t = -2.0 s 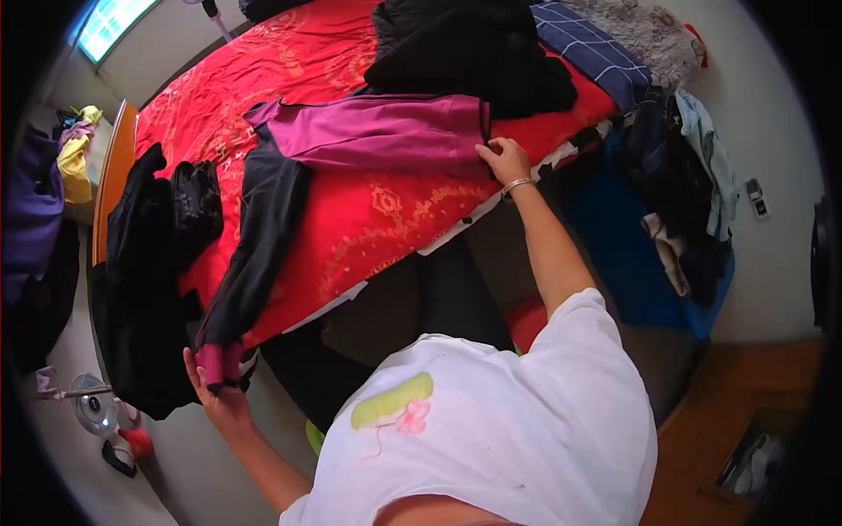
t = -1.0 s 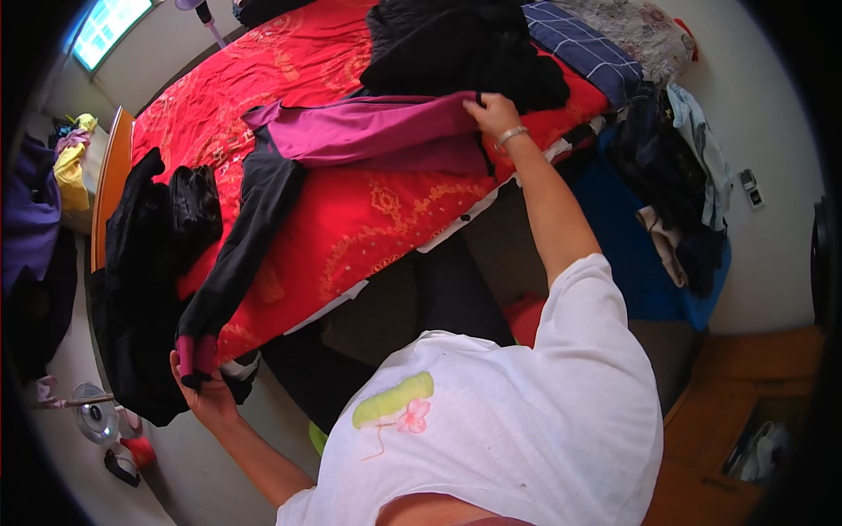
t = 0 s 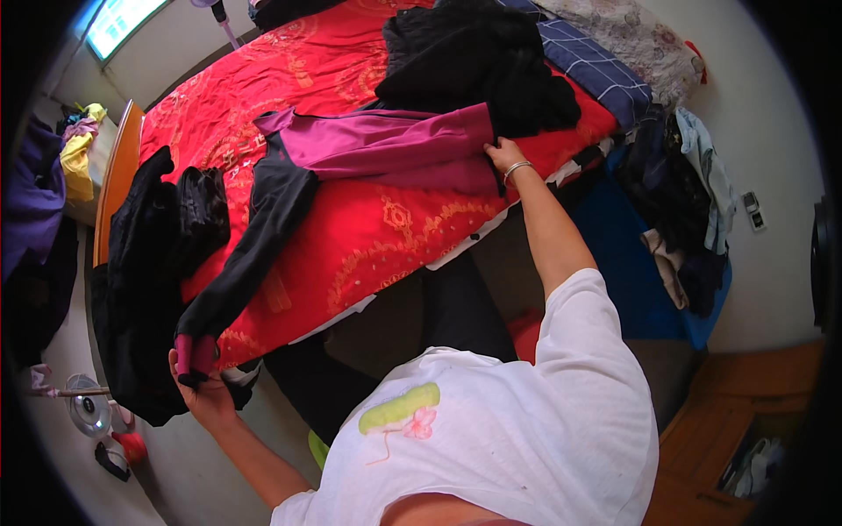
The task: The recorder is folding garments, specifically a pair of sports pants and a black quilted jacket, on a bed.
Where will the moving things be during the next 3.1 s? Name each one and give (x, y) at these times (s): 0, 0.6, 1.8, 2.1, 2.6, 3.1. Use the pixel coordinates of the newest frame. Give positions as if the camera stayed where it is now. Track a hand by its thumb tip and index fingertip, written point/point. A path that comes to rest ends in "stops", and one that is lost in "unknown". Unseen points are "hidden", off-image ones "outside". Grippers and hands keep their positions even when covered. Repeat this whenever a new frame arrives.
pink and black sports jacket: (331, 150) (321, 154) (313, 245) (326, 254) (328, 259) (310, 251)
right hand: (483, 144)/(488, 143) (463, 145)/(465, 135) (483, 81)/(479, 74) (490, 194)/(478, 167) (473, 214)/(470, 202) (420, 113)/(414, 106)

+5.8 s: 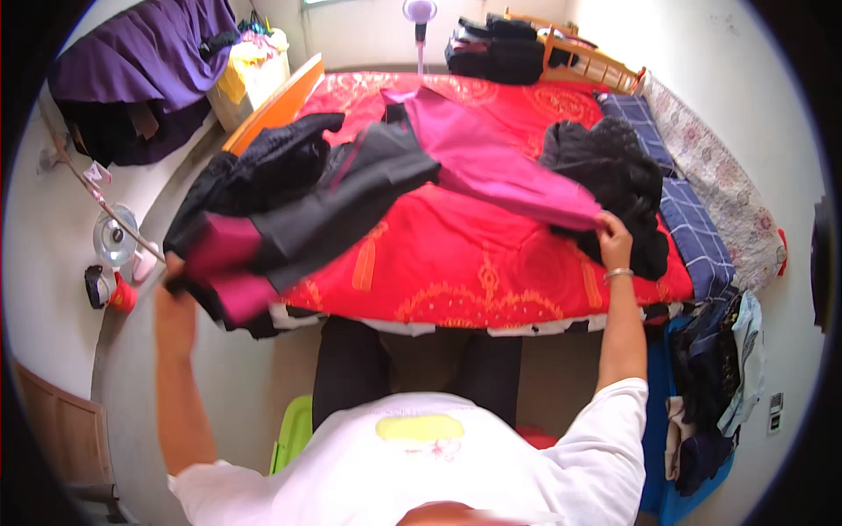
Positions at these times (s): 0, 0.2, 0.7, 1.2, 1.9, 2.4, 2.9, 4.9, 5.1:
pink and black sports jacket: (428, 155) (438, 224) (438, 232) (434, 239) (424, 258) (420, 256) (431, 243) (422, 254) (429, 243)
left hand: (191, 283)/(185, 260) (304, 404)/(309, 382) (313, 423)/(315, 408) (318, 432)/(321, 414) (340, 391)/(330, 388) (321, 384)/(326, 383) (331, 395)/(320, 365) (367, 227)/(356, 219) (387, 210)/(359, 195)
right hand: (601, 228)/(598, 216) (583, 291)/(580, 280) (593, 258)/(595, 256) (442, 301)/(437, 291) (406, 376)/(394, 369) (394, 397)/(384, 389) (392, 397)/(366, 372) (476, 424)/(429, 431) (475, 419)/(418, 420)

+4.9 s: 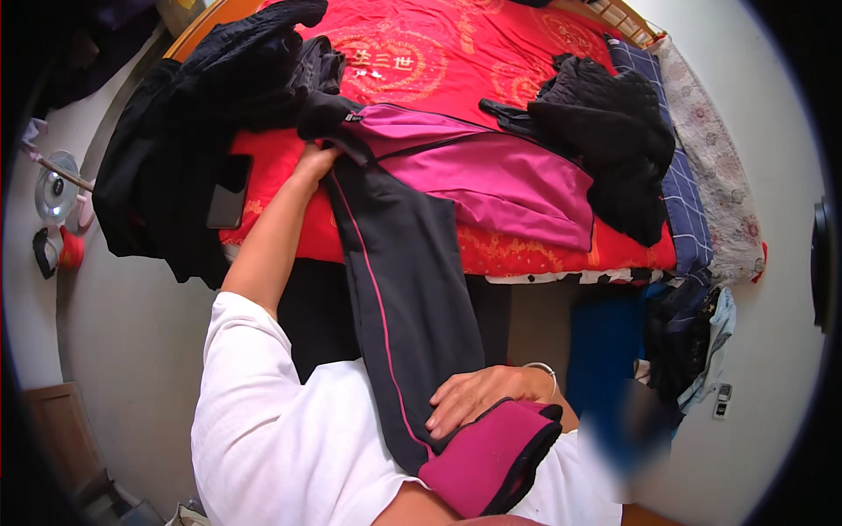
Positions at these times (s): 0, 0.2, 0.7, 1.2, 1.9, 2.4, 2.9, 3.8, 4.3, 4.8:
left hand: (343, 140)/(328, 130) (370, 122)/(334, 101) (343, 107)/(305, 106) (329, 89)/(316, 85) (421, 299)/(445, 266) (410, 348)/(431, 306) (380, 335)/(400, 299) (385, 330)/(393, 325) (379, 317)/(387, 322) (355, 229)/(371, 219)
right hand: (518, 433)/(463, 438) (519, 429)/(457, 434) (523, 387)/(458, 390) (506, 395)/(439, 400) (489, 429)/(414, 414) (448, 420)/(411, 394) (468, 333)/(452, 311) (428, 267)/(414, 260) (411, 281)/(399, 257) (432, 258)/(411, 239)

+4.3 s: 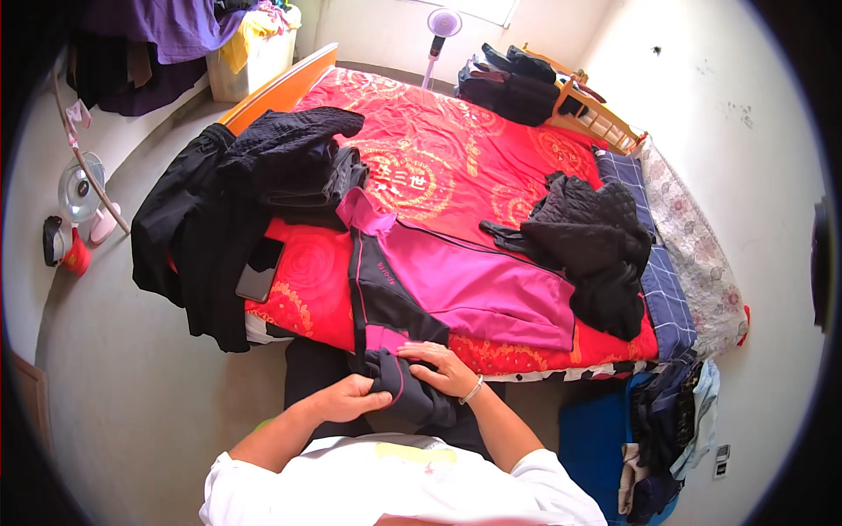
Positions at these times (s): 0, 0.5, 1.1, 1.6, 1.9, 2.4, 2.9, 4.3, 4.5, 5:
pink and black sports jacket: (441, 289) (443, 291) (443, 294) (444, 287) (439, 282) (449, 283) (439, 302) (442, 306) (438, 303) (448, 314)
left hand: (386, 396)/(391, 403) (376, 319)/(389, 313) (387, 348)/(400, 349) (381, 249)/(393, 257) (352, 236)/(353, 241) (380, 293)/(363, 277) (340, 293)/(333, 273) (415, 296)/(410, 270) (415, 295)/(410, 270) (424, 277)/(421, 262)
right hand: (415, 369)/(406, 349) (433, 354)/(416, 337) (430, 354)/(424, 327) (429, 316)/(426, 299) (434, 261)/(428, 261) (437, 313)/(458, 282) (429, 337)/(425, 320) (562, 322)/(564, 322) (545, 311)/(548, 315) (546, 336)/(557, 333)

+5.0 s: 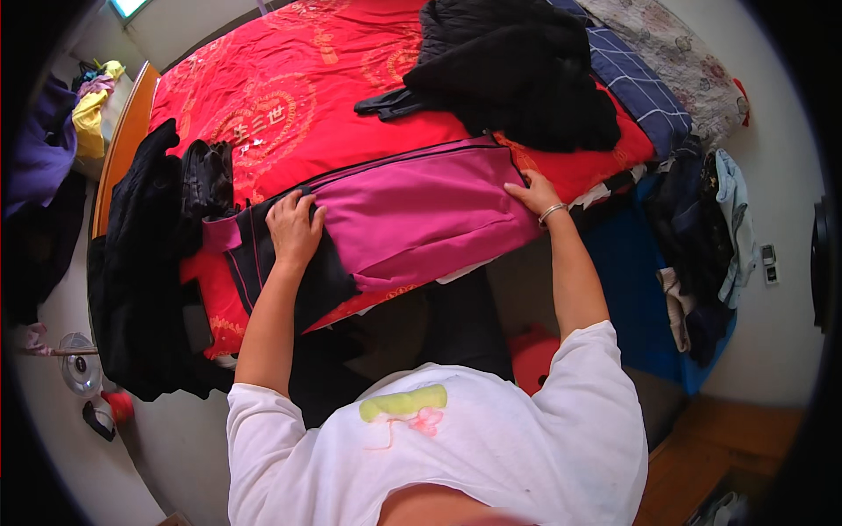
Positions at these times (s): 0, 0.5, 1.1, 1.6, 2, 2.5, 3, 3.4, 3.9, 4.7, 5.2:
pink and black sports jacket: (375, 226) (383, 227) (371, 227) (369, 238) (370, 226) (335, 233) (331, 231) (339, 233) (336, 235) (336, 234) (275, 238)
left hand: (323, 210)/(312, 197) (344, 192)/(339, 177) (341, 182)/(336, 168) (416, 228)/(401, 192) (453, 284)/(442, 240) (327, 310)/(320, 293) (332, 254)/(324, 235) (365, 179)/(332, 160) (387, 191)/(365, 162) (269, 270)/(249, 267) (238, 272)/(270, 257)
right hand: (504, 183)/(519, 171) (495, 162)/(503, 148) (487, 147)/(495, 132) (530, 193)/(527, 200) (530, 182)/(517, 171) (379, 256)/(368, 231) (379, 269)/(362, 245) (383, 287)/(367, 261) (426, 214)/(432, 194) (436, 218)/(423, 188) (280, 312)/(252, 267)

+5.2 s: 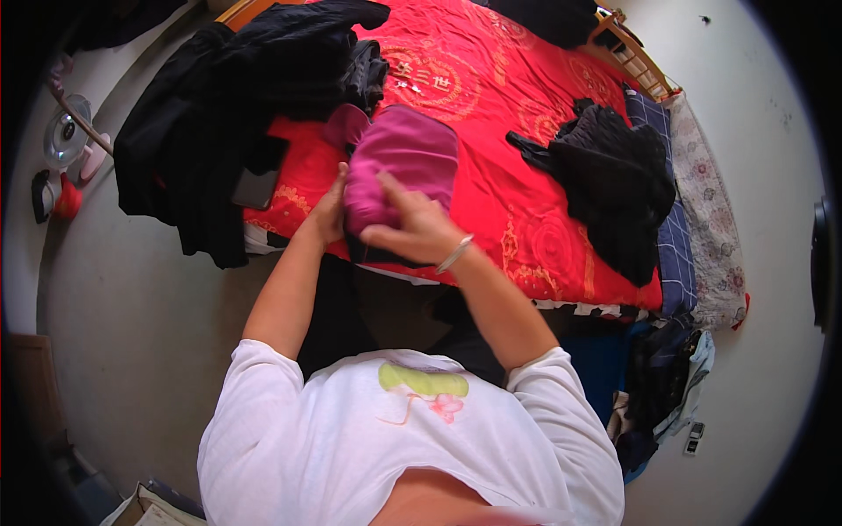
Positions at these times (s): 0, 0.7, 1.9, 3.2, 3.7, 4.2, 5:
pink and black sports jacket: (401, 171) (393, 190) (437, 146) (441, 84) stops
left hand: (353, 168)/(375, 181) (387, 123)/(362, 99) (433, 119)/(431, 107) (414, 182)/(412, 163) (424, 186)/(422, 167) (423, 182)/(422, 164) (412, 181)/(410, 163)
right hand: (385, 230)/(390, 176) (391, 263)/(373, 246) (473, 226)/(481, 213) (726, 416)/(735, 419) unknown

